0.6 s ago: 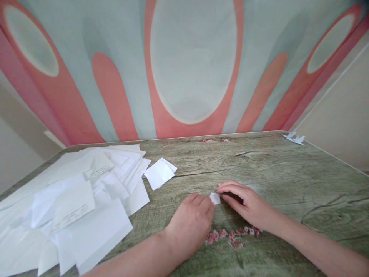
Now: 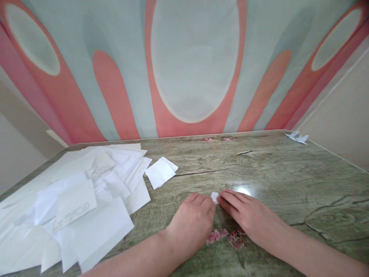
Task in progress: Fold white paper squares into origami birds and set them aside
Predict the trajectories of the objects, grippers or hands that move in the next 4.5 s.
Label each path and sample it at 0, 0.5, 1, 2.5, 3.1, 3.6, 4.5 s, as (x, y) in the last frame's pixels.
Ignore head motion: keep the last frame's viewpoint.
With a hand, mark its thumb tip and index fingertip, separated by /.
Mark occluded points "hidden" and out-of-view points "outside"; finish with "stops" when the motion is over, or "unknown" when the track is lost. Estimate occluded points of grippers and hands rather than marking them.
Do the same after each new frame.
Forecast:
left hand: (211, 218)/(215, 209) (210, 218)/(216, 206) (210, 217)/(214, 205) (210, 204)/(211, 206) stops
right hand: (231, 209)/(219, 200) (231, 209)/(217, 199) (231, 210)/(217, 200) (218, 203)/(219, 205) (218, 203)/(220, 205) (219, 203)/(221, 204) (222, 203)/(221, 198)

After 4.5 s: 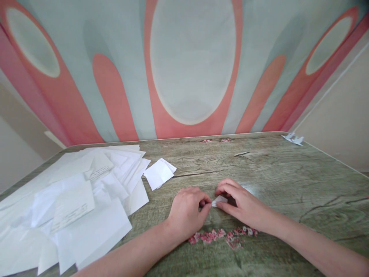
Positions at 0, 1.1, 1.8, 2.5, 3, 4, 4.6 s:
small folded white paper: (219, 201) (210, 169) (206, 174) (204, 173) stops
left hand: (209, 206)/(211, 207) (215, 178)/(209, 177) (209, 178)/(205, 171) (206, 178)/(203, 164) stops
right hand: (220, 204)/(218, 199) (210, 167)/(209, 172) (211, 173)/(208, 182) (210, 177)/(208, 185) (209, 178)/(207, 184) (208, 177)/(207, 185) (207, 178)/(208, 187)

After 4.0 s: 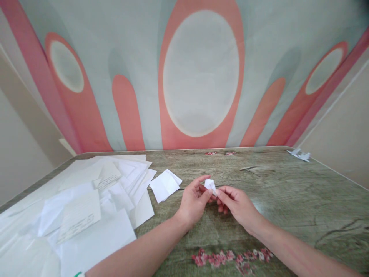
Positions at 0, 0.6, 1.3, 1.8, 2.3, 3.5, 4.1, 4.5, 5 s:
small folded white paper: (210, 186) (211, 187) (209, 188) (210, 190) (210, 189) (210, 190) (215, 188) (215, 192) (216, 191)
left hand: (214, 191)/(210, 177) (216, 192)/(210, 179) (214, 188)/(213, 193) (214, 188)/(212, 195) (214, 188)/(210, 194) (214, 186)/(211, 195) (216, 186)/(216, 195) stops
right hand: (216, 191)/(215, 199) (215, 192)/(216, 201) (215, 194)/(216, 203) (214, 197)/(219, 207) (211, 200)/(217, 208) (213, 200)/(217, 210) (216, 194)/(216, 205) (218, 190)/(218, 195) (220, 190)/(220, 195)

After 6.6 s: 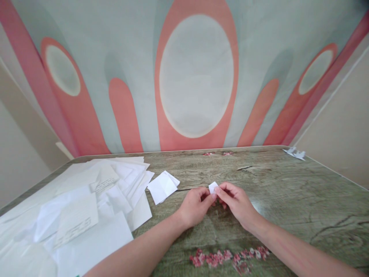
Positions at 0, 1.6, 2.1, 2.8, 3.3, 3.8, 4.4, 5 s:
small folded white paper: (213, 189) (216, 182) (218, 184) (213, 194) (216, 196) (215, 199) (213, 195) (213, 193)
right hand: (217, 189)/(217, 197) (222, 180)/(219, 188) (222, 179)/(219, 188) (217, 190)/(215, 194) (217, 191)/(217, 195) (216, 191)/(218, 196) (217, 193)/(218, 196) (217, 188)/(218, 193)

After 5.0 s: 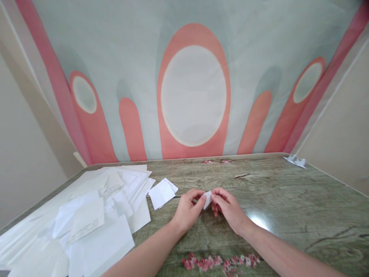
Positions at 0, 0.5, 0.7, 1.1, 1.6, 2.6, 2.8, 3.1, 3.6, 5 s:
left hand: (206, 197)/(210, 198) (208, 199)/(208, 200) (208, 197)/(205, 198) (204, 192)/(200, 193) (207, 202)/(210, 188) (207, 204)/(208, 187) (208, 210)/(211, 195) (209, 211)/(211, 204) (206, 207)/(211, 204) (205, 205)/(210, 203)
right hand: (211, 195)/(212, 200) (208, 196)/(208, 201) (209, 198)/(208, 201) (210, 194)/(210, 200) (211, 193)/(212, 197) (213, 195)/(209, 190) (212, 198)/(209, 197) (214, 202)/(212, 202) (215, 209)/(210, 205) (215, 206)/(210, 204)

